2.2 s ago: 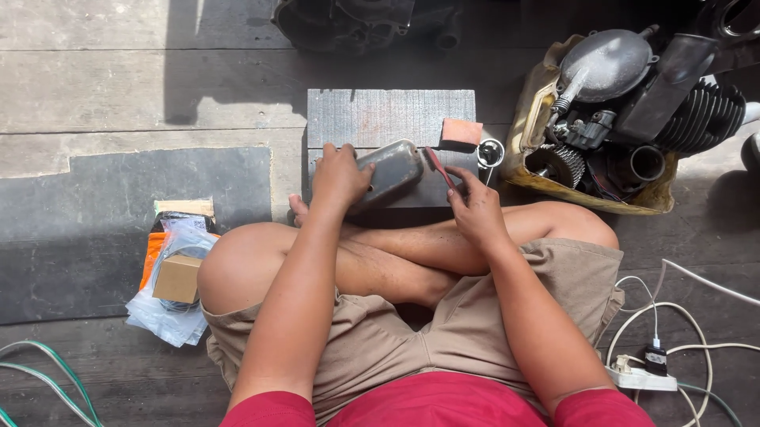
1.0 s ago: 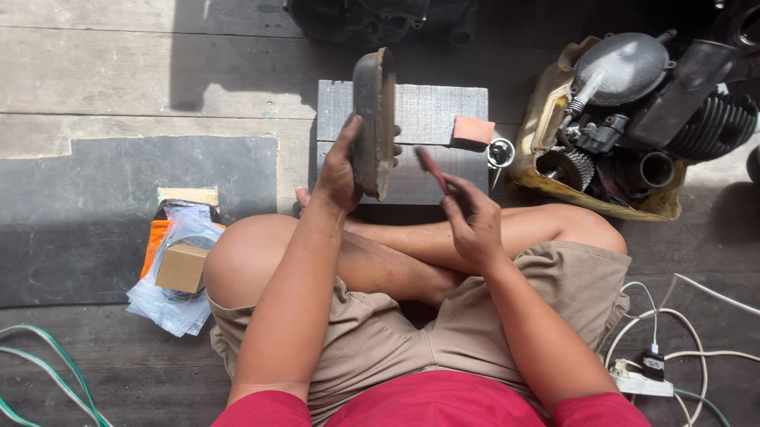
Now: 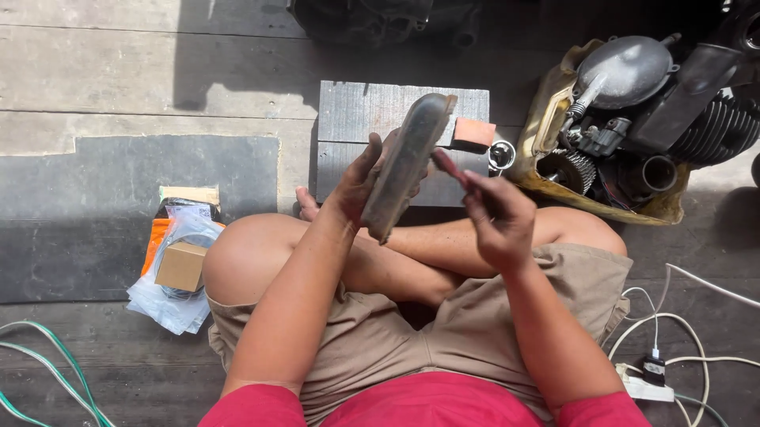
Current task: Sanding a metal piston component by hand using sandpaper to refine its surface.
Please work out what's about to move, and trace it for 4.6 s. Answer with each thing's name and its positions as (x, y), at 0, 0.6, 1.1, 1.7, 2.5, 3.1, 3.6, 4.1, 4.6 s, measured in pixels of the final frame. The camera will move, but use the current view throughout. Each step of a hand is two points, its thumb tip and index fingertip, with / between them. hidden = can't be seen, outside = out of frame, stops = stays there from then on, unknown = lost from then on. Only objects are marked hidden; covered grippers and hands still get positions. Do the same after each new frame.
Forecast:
oblong gray metal cover: (408, 164) (393, 160) (395, 166) (402, 137) (384, 137) (376, 129) (378, 129) (380, 131) (386, 132)
small red-handled brush: (455, 172) (409, 199) (416, 196) (418, 168) (415, 193) (444, 245) (452, 214) (475, 242) (476, 230)
left hand: (371, 127)/(415, 133) (377, 138)/(391, 150) (391, 136)/(397, 146) (373, 121)/(403, 132) (344, 137)/(372, 111) (341, 124)/(374, 98) (348, 128)/(382, 108) (350, 128)/(383, 112) (348, 126)/(390, 113)
right hand: (467, 196)/(465, 177) (440, 207)/(426, 201) (445, 208)/(431, 199) (439, 194)/(430, 173) (433, 208)/(430, 199) (468, 238)/(463, 234) (472, 215)/(467, 213) (511, 245)/(500, 234) (503, 232)/(498, 229)

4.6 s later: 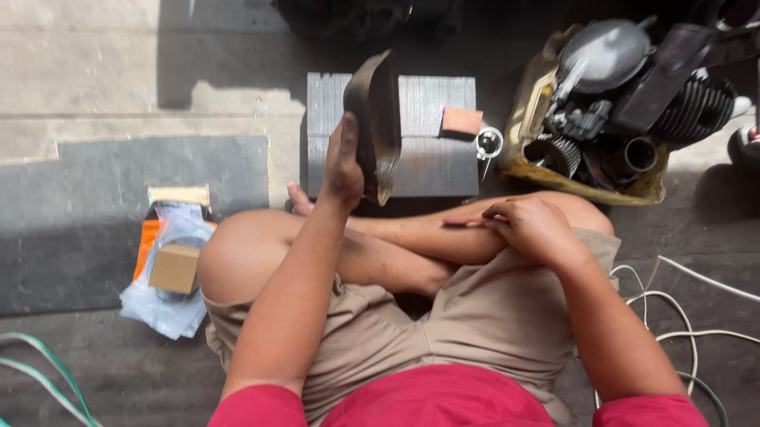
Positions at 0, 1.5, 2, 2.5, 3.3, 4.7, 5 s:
oblong gray metal cover: (375, 125) (396, 175) (397, 175) (399, 178) (396, 170) (392, 146) (394, 144)
small red-handled brush: (469, 221) (453, 156) (443, 171) (449, 163) (419, 195) (413, 175) (418, 160)
left hand: (337, 119)/(378, 106) (404, 143)/(403, 148) (406, 147)/(409, 155) (403, 152)/(411, 160) (391, 144)/(401, 150) (371, 122)/(386, 125) (363, 121)/(390, 125)
right hand: (495, 221)/(491, 219) (465, 172)/(455, 161) (460, 187)/(451, 180) (463, 177)/(453, 169) (447, 200)/(437, 191) (435, 193)/(425, 179) (435, 183)/(432, 166)

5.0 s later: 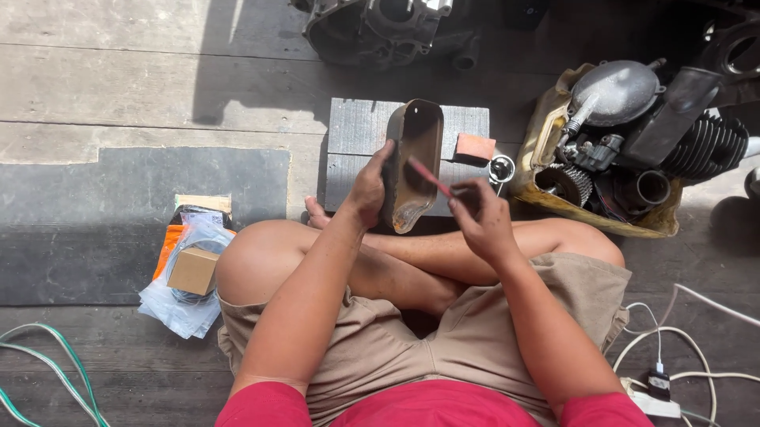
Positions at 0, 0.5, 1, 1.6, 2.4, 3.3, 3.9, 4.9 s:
oblong gray metal cover: (413, 165) (418, 163) (417, 163) (424, 168) (428, 162) (426, 173) (424, 187) (424, 189)
small red-handled brush: (435, 181) (433, 192) (443, 214) (435, 226) (450, 201) (444, 216) (440, 178) (444, 179)
left hand: (385, 142)/(410, 147) (406, 164)/(415, 126) (430, 213)/(410, 123) (421, 186)/(431, 137) (432, 179)/(432, 136) (431, 174)/(433, 146) (394, 144)/(430, 157) (407, 143)/(427, 149)
right hand: (450, 204)/(448, 188) (447, 213)/(436, 196) (461, 221)/(444, 206) (455, 234)/(442, 228) (469, 222)/(457, 206) (454, 227)/(446, 211) (457, 203)/(446, 185) (457, 198)/(446, 183)

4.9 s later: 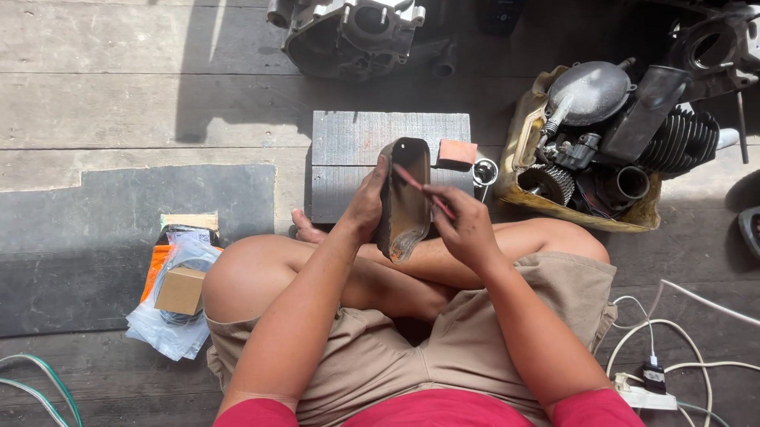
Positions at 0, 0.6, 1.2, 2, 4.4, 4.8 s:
oblong gray metal cover: (404, 199) (387, 189) (403, 294) (470, 312) (406, 243) (391, 271)
small red-handled brush: (422, 189) (411, 226) (430, 319) (490, 310) (426, 261) (412, 290)
left hand: (383, 156)/(405, 161) (355, 160)/(375, 141) (350, 272)/(396, 234) (482, 293)/(458, 262) (398, 229)/(398, 215) (390, 258)/(383, 238)
right hand: (436, 206)/(424, 192) (430, 241)/(418, 232) (472, 345)/(453, 324) (525, 344)/(518, 327) outside (642, 339)/(648, 338)

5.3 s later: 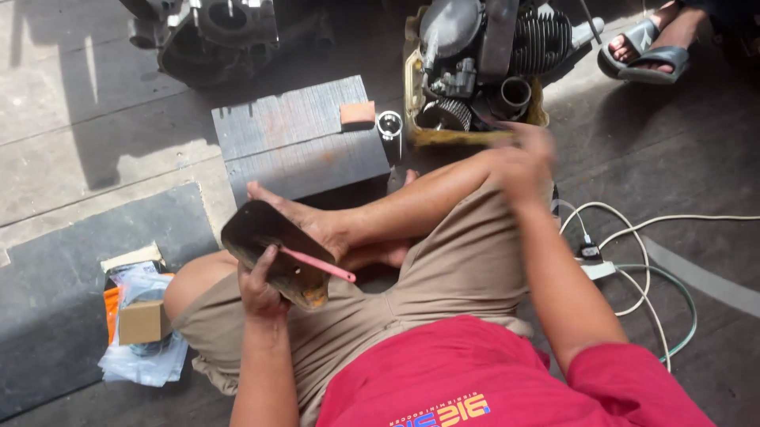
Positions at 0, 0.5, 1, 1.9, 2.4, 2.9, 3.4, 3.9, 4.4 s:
oblong gray metal cover: (277, 253) (280, 291) (193, 285) (311, 210) (301, 212) (315, 203) (321, 202) (321, 200) (321, 207)
small red-handled brush: (315, 262) (324, 300) (241, 283) (315, 203) (319, 202) (330, 186) (317, 195) (315, 185) (326, 192)
left hand: (271, 246)/(260, 232) (272, 288)/(258, 270) (185, 279)/(168, 273) (278, 205)/(292, 190) (275, 198)/(293, 190) (292, 184)/(308, 182) (278, 191)/(305, 174) (280, 187)/(305, 173) (278, 185)/(308, 179)
right hand: (505, 161)/(502, 137) (319, 237)/(349, 241) (307, 260)/(331, 265) (344, 203)/(336, 200) (348, 213)/(335, 203) (353, 202)/(344, 189) (332, 213)/(322, 199) (329, 214)/(318, 199) (346, 204)/(338, 197)

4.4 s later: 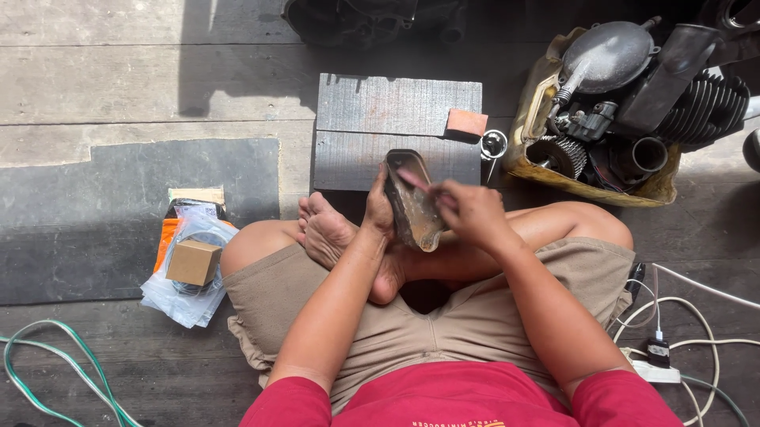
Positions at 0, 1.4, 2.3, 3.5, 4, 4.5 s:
oblong gray metal cover: (413, 199) (421, 214) (412, 204) (408, 206) (409, 203) (410, 200)
small red-handled brush: (424, 186) (446, 175) (453, 168) (439, 175) (450, 161) (445, 160)
left hand: (379, 164)/(410, 167) (411, 178)/(423, 179) (403, 168)/(415, 170) (389, 168)/(400, 173) stops
right hand: (441, 205)/(435, 196) (465, 174)/(467, 173) (475, 170)/(476, 168) (462, 170)/(466, 168) stops

